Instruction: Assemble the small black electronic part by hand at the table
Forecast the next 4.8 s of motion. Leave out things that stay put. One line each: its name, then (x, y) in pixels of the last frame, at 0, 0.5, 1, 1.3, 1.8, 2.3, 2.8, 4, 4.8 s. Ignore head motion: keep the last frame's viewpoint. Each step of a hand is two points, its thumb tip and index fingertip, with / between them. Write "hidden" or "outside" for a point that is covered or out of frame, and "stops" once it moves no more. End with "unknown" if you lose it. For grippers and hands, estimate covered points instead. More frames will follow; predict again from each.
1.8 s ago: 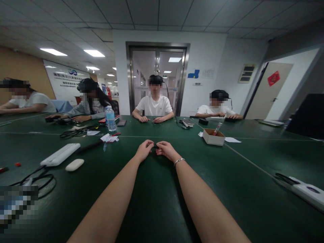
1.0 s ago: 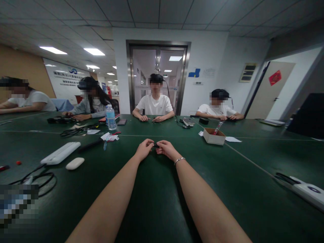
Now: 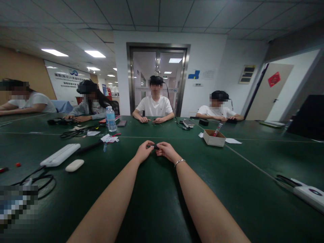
left hand: (154, 147)/(154, 144) (153, 146)/(154, 144) (153, 147)/(155, 145) (152, 145)/(153, 145) (153, 143)/(151, 151) (153, 146)/(153, 144) (152, 146)/(152, 143) (152, 144)/(152, 144) (152, 144)/(153, 146)

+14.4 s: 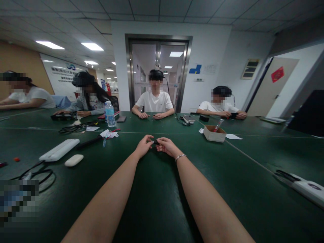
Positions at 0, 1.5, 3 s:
right hand: (157, 141)/(157, 140) (156, 141)/(157, 141) (150, 150)/(152, 146)

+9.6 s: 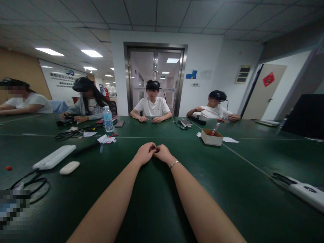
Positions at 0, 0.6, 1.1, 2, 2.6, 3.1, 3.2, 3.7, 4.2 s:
left hand: (155, 150)/(157, 149) (153, 149)/(154, 149) (152, 147)/(153, 148) (151, 143)/(150, 152) (153, 147)/(151, 149) (152, 145)/(152, 147) (151, 145)/(152, 147) (153, 149)/(152, 146) (152, 148)/(152, 151)
right hand: (153, 154)/(154, 151) (155, 150)/(155, 147) (156, 147)/(157, 146) (155, 148)/(155, 145) (156, 144)/(157, 147) (156, 144)/(157, 148) (155, 145)/(157, 148) (156, 143)/(158, 148) (155, 148)/(156, 147)

